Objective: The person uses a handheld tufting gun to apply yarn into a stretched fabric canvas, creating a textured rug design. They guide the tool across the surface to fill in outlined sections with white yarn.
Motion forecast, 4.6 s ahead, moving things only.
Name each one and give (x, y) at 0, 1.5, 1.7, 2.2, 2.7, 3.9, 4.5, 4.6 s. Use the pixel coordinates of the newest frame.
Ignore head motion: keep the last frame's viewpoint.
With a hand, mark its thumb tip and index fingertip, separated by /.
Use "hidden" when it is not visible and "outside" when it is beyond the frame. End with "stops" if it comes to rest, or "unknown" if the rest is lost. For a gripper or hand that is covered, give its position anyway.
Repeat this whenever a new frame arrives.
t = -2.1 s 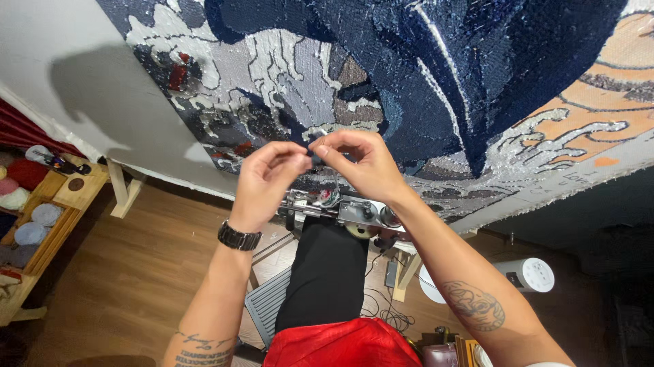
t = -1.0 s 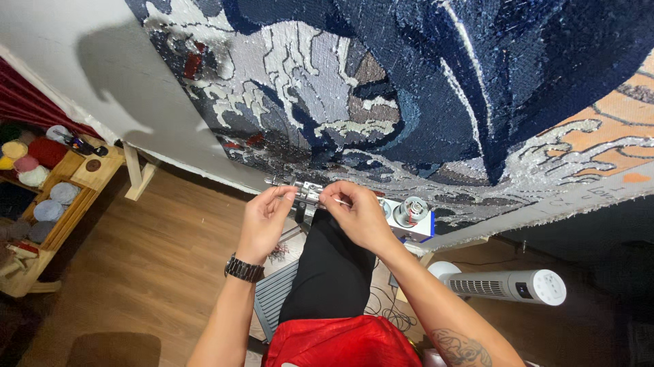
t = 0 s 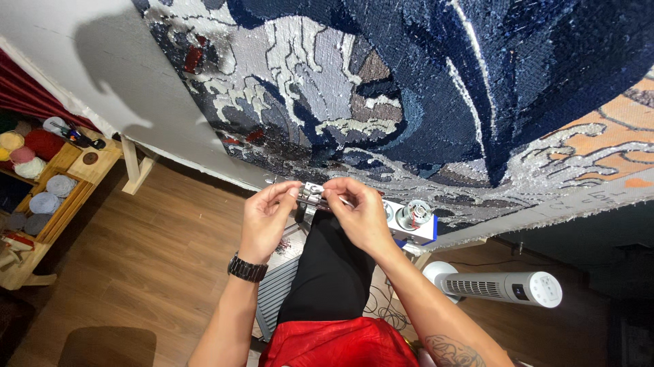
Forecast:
white yarn strand: (313, 193) (315, 196) (311, 194) (296, 193) (317, 162) (282, 183) (270, 188) (270, 186)
left hand: (298, 191)/(300, 179) (305, 200)/(306, 185) (303, 195)/(309, 187) (289, 193)/(293, 191) (259, 198)/(265, 187) (269, 193)/(271, 187) (268, 194)/(266, 174) (267, 193)/(266, 172)
right hand: (327, 194)/(321, 188) (323, 201)/(320, 196) (319, 205)/(316, 187) (297, 202)/(296, 193) (309, 86)/(300, 85) (293, 174)/(284, 171) (275, 184)/(273, 179) (274, 184)/(273, 180)

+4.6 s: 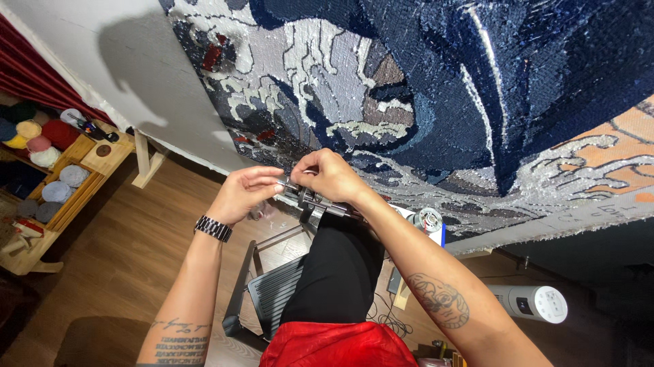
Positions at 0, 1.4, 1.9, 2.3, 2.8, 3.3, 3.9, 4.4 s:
white yarn strand: (285, 183) (291, 170) (291, 173) (289, 178) (290, 196) (293, 185) (296, 175) (312, 167)
left hand: (281, 190)/(281, 169) (291, 177)/(289, 173) (290, 184)/(291, 176) (286, 183)/(287, 181) (285, 214)/(281, 213) (285, 188)/(287, 181) (252, 228)/(253, 226) (285, 184)/(281, 175)
right hand: (289, 181)/(288, 177) (294, 177)/(292, 174) (293, 176)/(290, 177) (293, 178)/(289, 179) (294, 184)/(291, 183) (300, 182)/(297, 181) (311, 177)/(313, 182) (322, 172)/(320, 159)

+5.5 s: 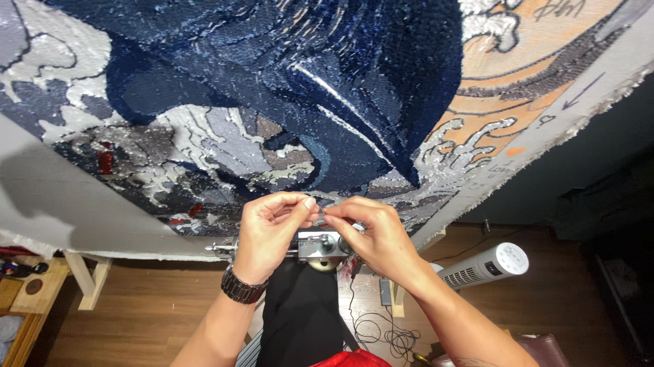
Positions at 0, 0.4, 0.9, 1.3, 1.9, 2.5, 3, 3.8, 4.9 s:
silver and blue tufting gun: (307, 246) (307, 246) (307, 246) (307, 246) (307, 246) (299, 252) (313, 229) (474, 248) (536, 280)
left hand: (315, 205)/(315, 201) (345, 203)/(342, 203) (350, 234)/(350, 228) (268, 246)/(273, 246) (199, 254)/(207, 256) (261, 278)/(246, 263) (280, 223)/(277, 216) (424, 218)/(420, 206) (463, 249)/(459, 253)
right hand: (328, 219)/(319, 214) (354, 225)/(353, 208) (433, 201)/(429, 193) (558, 140)/(560, 140) (528, 133)/(544, 128) (335, 284)/(333, 258) (349, 275)/(358, 261) (490, 310)/(489, 312) (546, 346)/outside

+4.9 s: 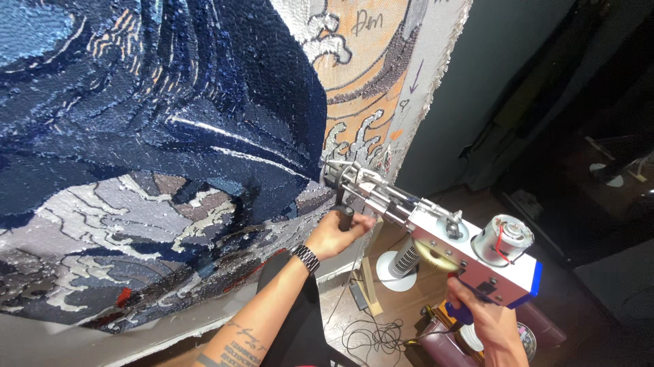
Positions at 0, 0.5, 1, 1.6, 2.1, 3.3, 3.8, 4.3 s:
silver and blue tufting gun: (431, 229) (441, 232) (452, 231) (459, 229) (459, 223) (465, 219) (458, 203) (437, 189)
left hand: (372, 227)/(373, 232) (377, 229)/(375, 235) (387, 233)/(387, 229) (399, 216)/(396, 215) (391, 216)/(391, 218) (403, 215)/(403, 216) (404, 207)/(398, 196) (387, 181)/(378, 168)
right hand: (450, 276)/(458, 296) (458, 283)/(471, 283) (469, 287)/(477, 282) (477, 282)/(483, 298) (480, 277)/(487, 301) (518, 286)/(497, 269) (512, 264)/(495, 262) (468, 257)/(470, 263)

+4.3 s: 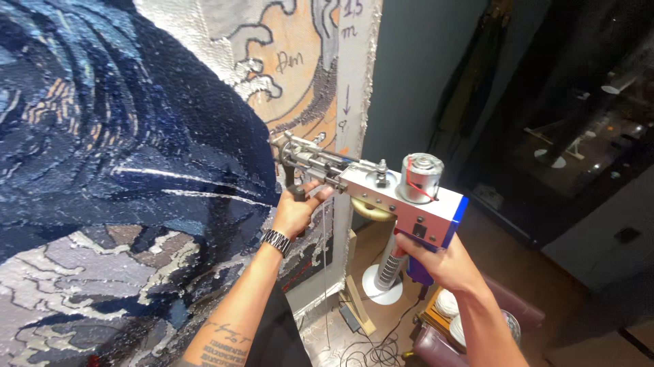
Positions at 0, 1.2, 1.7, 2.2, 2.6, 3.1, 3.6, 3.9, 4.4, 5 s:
silver and blue tufting gun: (370, 190) (366, 126) (356, 118) (357, 112) (356, 105) (367, 114) (382, 118) (391, 121) (381, 123) (370, 117)
left hand: (330, 191)/(322, 181) (322, 145)/(317, 138) (315, 138)/(309, 132) (317, 128)/(309, 122) (309, 123)/(304, 115) (316, 132)/(315, 130) (333, 133)/(334, 132) (336, 144)/(334, 146) (330, 163)/(327, 162) (326, 153)/(317, 158)
right hand: (394, 240)/(397, 245) (379, 175)/(377, 171) (364, 163)/(366, 165) (364, 156)/(366, 160) (365, 147)/(366, 151) (376, 158)/(382, 169) (396, 170)/(390, 164) (404, 171)/(401, 171) (396, 171)/(390, 165) (386, 161)/(381, 155)

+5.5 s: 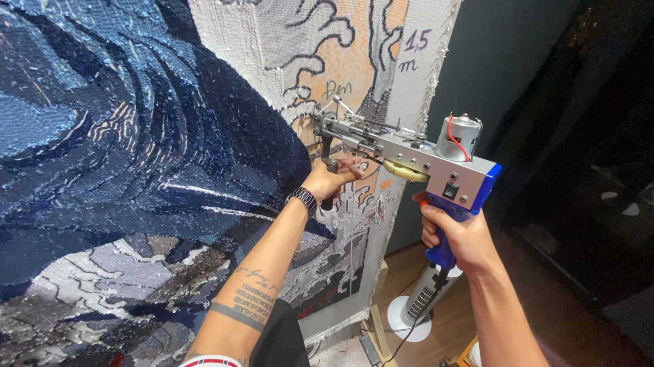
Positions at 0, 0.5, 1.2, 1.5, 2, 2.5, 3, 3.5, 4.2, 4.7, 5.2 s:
silver and blue tufting gun: (411, 156) (409, 155) (421, 154) (445, 166) (438, 176) (426, 171) (406, 164) (413, 171) (403, 165) (416, 171) (457, 175)
left hand: (368, 173)/(358, 163) (363, 167)/(355, 156) (364, 162)/(365, 160) (371, 175)/(374, 175) (374, 194)/(374, 192) (369, 191)/(367, 187) (365, 180)/(358, 171) (365, 176)/(358, 173) (364, 171)/(359, 165) (364, 177)/(362, 172) (382, 183)/(380, 185)
right hand: (418, 207)/(418, 208) (418, 203)/(416, 203) (432, 205)/(435, 219) (455, 222)/(463, 244) (453, 232)/(455, 246) (440, 223)/(438, 227) (414, 214)/(422, 226) (422, 218)/(423, 220) (414, 213)/(411, 214) (428, 220)/(436, 236) (465, 231)/(472, 258)

